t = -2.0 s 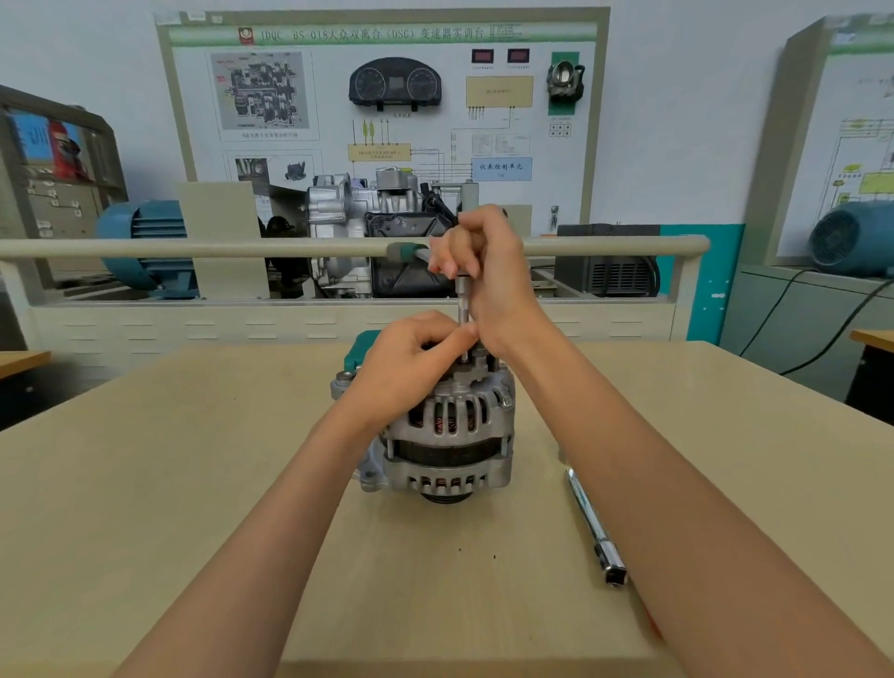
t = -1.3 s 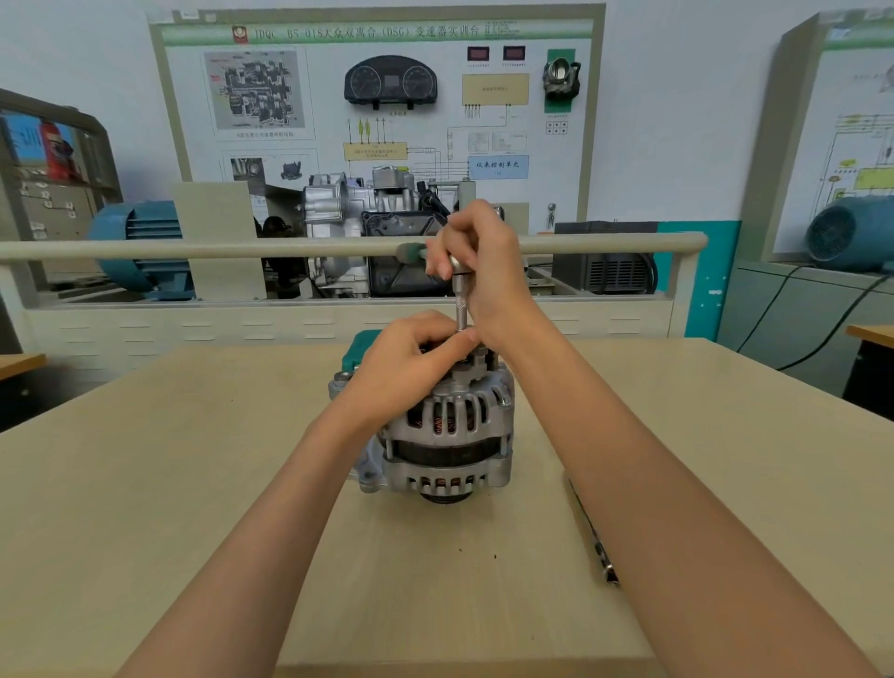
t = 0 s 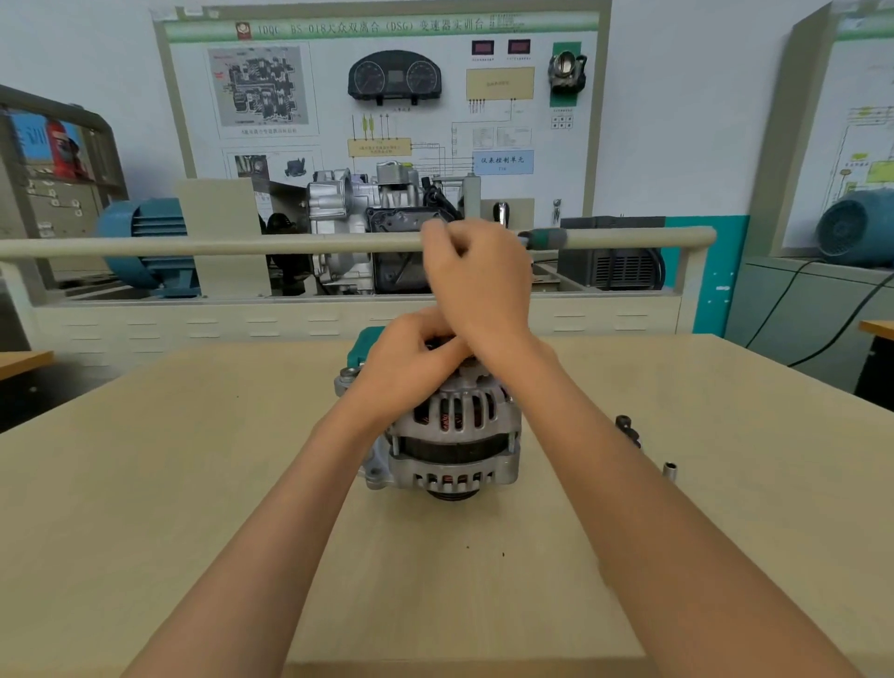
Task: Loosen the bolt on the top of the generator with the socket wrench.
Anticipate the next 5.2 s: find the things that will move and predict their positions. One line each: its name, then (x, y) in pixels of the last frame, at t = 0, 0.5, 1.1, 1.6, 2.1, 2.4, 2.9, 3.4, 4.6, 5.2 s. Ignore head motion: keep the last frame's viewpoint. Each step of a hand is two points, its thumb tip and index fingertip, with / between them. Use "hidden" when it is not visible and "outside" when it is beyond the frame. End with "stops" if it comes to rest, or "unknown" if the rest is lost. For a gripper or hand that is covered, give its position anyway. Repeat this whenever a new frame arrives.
green and gray handled socket wrench: (520, 240) (535, 249) (475, 247) (458, 250) (547, 252) (456, 250) (543, 247) (477, 255) (450, 252) (482, 253)
left hand: (478, 339)/(479, 366) (451, 348)/(449, 375) (473, 329)/(479, 357) (485, 323)/(476, 356) (460, 335)/(453, 345) (487, 324)/(479, 361) (464, 333)/(458, 346) (481, 330)/(478, 357) (491, 320)/(472, 364) (484, 331)/(494, 361)
right hand: (431, 221)/(450, 273) (436, 241)/(444, 276) (436, 235)/(440, 278) (465, 209)/(471, 262) (430, 250)/(447, 247) (461, 210)/(465, 264) (430, 238)/(435, 272) (455, 231)/(455, 272) (468, 208)/(481, 260) (438, 221)/(456, 276)

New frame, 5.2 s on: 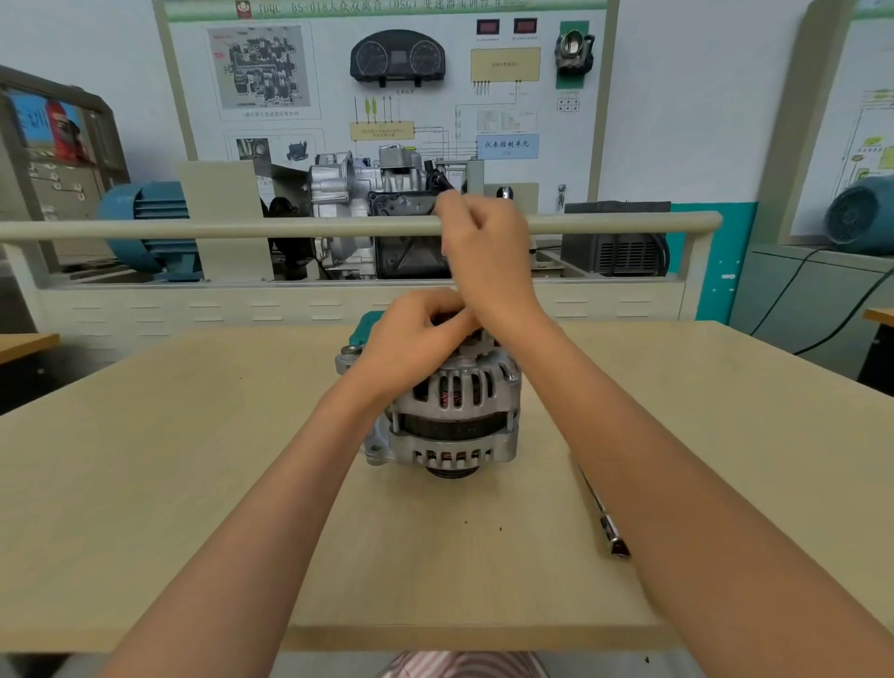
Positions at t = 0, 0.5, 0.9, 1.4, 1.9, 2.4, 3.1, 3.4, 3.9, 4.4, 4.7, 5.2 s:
green and gray handled socket wrench: (482, 229) (551, 238) (464, 229) (522, 226) (550, 232) (453, 223) (472, 231) (536, 224) (528, 218) (470, 223) (531, 225) (541, 220)
left hand: (484, 309)/(493, 339) (464, 320)/(458, 335) (491, 303)/(481, 344) (477, 312)/(467, 338) (465, 316)/(453, 332) (482, 306)/(464, 340) (473, 315)/(475, 342) (471, 313)/(478, 335) (453, 315)/(463, 322) (479, 306)/(494, 322) (467, 318)/(478, 338) (454, 320)/(450, 339)
right hand: (439, 197)/(457, 252) (440, 226)/(452, 243) (468, 193)/(484, 233) (437, 204)/(453, 252) (437, 230)/(448, 249) (452, 199)/(446, 253) (446, 202)/(433, 249) (430, 209)/(442, 256) (427, 219)/(433, 246) (464, 185)/(447, 247) (432, 201)/(449, 256) (428, 218)/(432, 259)

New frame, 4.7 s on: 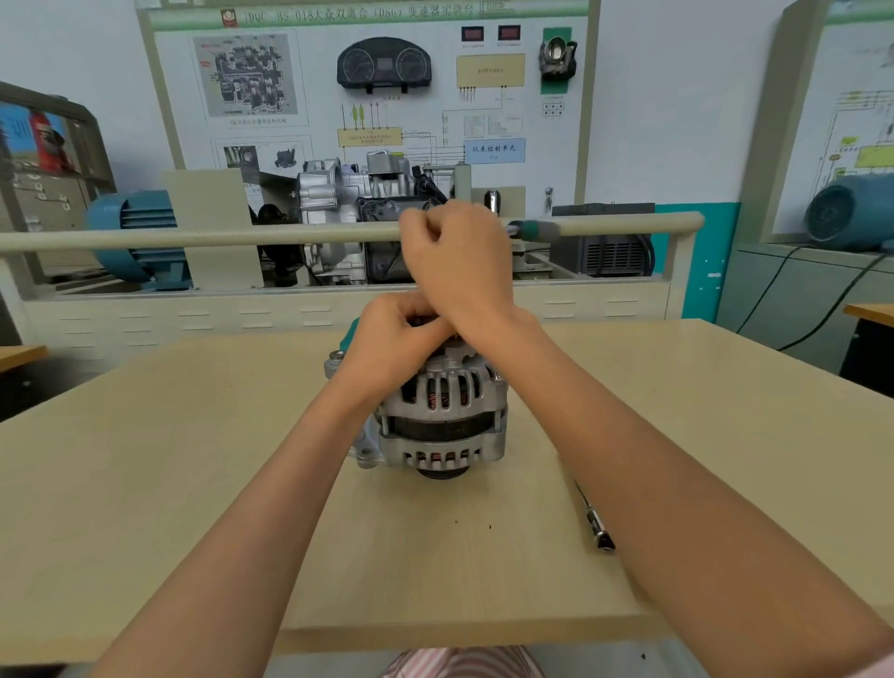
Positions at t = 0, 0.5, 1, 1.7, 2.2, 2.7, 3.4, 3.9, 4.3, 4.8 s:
green and gray handled socket wrench: (511, 229) (522, 224) (468, 229) (488, 221) (421, 224) (502, 227) (491, 216) (528, 227) (438, 225) (459, 225)
left hand: (453, 321)/(463, 340) (440, 323)/(436, 341) (454, 318)/(466, 336) (440, 320)/(447, 342) (466, 307)/(467, 337) (460, 315)/(466, 345) (448, 319)/(455, 345) (441, 324)/(430, 341) (464, 307)/(462, 342) (465, 308)/(475, 338)
right hand: (416, 207)/(433, 261) (412, 224)/(417, 264) (424, 202)/(437, 251) (413, 218)/(413, 267) (455, 192)/(466, 230) (418, 204)/(438, 254) (415, 201)/(428, 256) (416, 206)/(416, 260) (465, 187)/(453, 244) (430, 184)/(442, 246)

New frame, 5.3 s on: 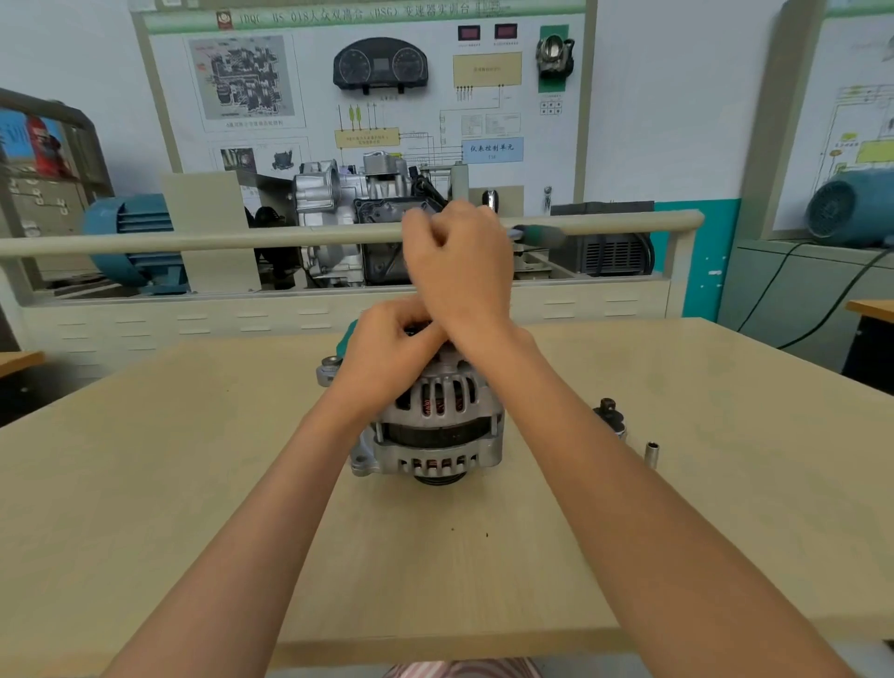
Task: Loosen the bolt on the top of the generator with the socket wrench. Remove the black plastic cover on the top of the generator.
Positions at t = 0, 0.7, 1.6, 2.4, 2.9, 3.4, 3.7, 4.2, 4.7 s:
green and gray handled socket wrench: (514, 235) (444, 229) (412, 229) (443, 234) (398, 234) (525, 245) (524, 217) (558, 288) (532, 383)
left hand: (445, 322)/(460, 351) (454, 315)/(467, 342) (458, 310)/(464, 335) (443, 324)/(445, 344) (461, 302)/(472, 324) (456, 307)/(474, 314) (457, 334)/(467, 321) (461, 329)/(457, 335) (468, 318)/(455, 321)
right hand: (418, 209)/(427, 268) (428, 190)/(436, 248) (448, 192)/(435, 242) (420, 221)/(408, 261) (449, 192)/(447, 229) (436, 243)/(402, 215) (455, 208)/(413, 163) (534, 268)/(519, 242) (479, 332)/(462, 304)

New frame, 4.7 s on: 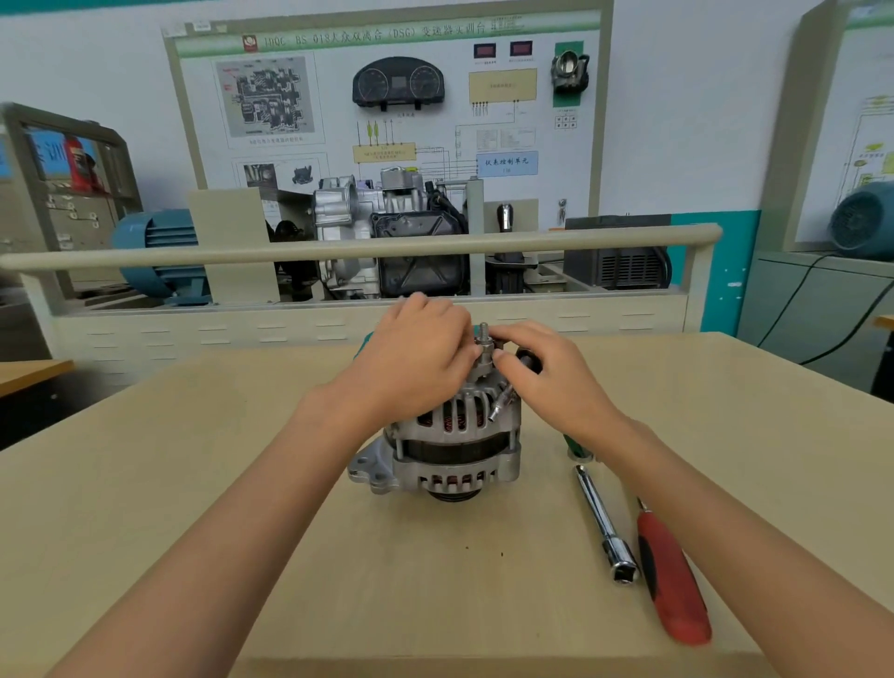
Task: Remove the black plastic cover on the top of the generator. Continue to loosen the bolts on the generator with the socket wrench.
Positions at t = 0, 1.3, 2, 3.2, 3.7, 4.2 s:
green and gray handled socket wrench: (548, 401) (541, 405) (540, 408) (542, 412) (543, 403) (561, 301)
left hand: (484, 337)/(471, 339) (490, 337)/(470, 356) (490, 328)/(472, 354) (337, 454)/(329, 472) (356, 346)/(381, 344) (379, 359)/(392, 365)
right hand: (494, 349)/(477, 321) (492, 343)/(479, 327) (493, 342)/(481, 325) (494, 343)/(480, 323) (500, 340)/(483, 324) (533, 286)/(529, 266)

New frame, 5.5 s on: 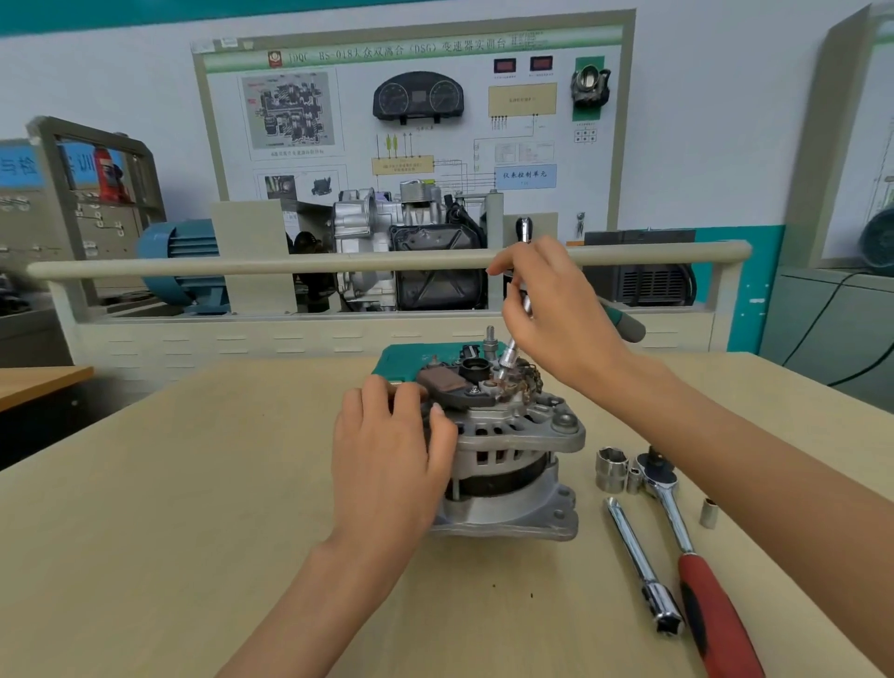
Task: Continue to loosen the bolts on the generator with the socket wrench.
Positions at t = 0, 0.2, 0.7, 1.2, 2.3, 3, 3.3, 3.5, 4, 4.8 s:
green and gray handled socket wrench: (580, 298) (589, 283) (569, 289) (531, 277) (589, 290) (512, 300) (613, 313) (609, 311) (571, 276) (575, 279)
left hand: (435, 406)/(419, 404) (424, 404)/(417, 401) (390, 377)/(426, 365) (427, 325)/(454, 312) (500, 361)/(525, 385) (504, 362)/(516, 357) (474, 379)/(489, 414) (475, 377)/(501, 401) (489, 371)/(512, 390) (466, 380)/(474, 386)
right hand: (510, 283)/(490, 262) (517, 275)/(497, 255) (492, 286)/(471, 270) (471, 299)/(438, 284) (464, 288)/(459, 287) (487, 268)/(461, 288) (460, 295)/(483, 271) (474, 314)/(489, 276) (466, 274)/(468, 305) (442, 298)/(467, 298)

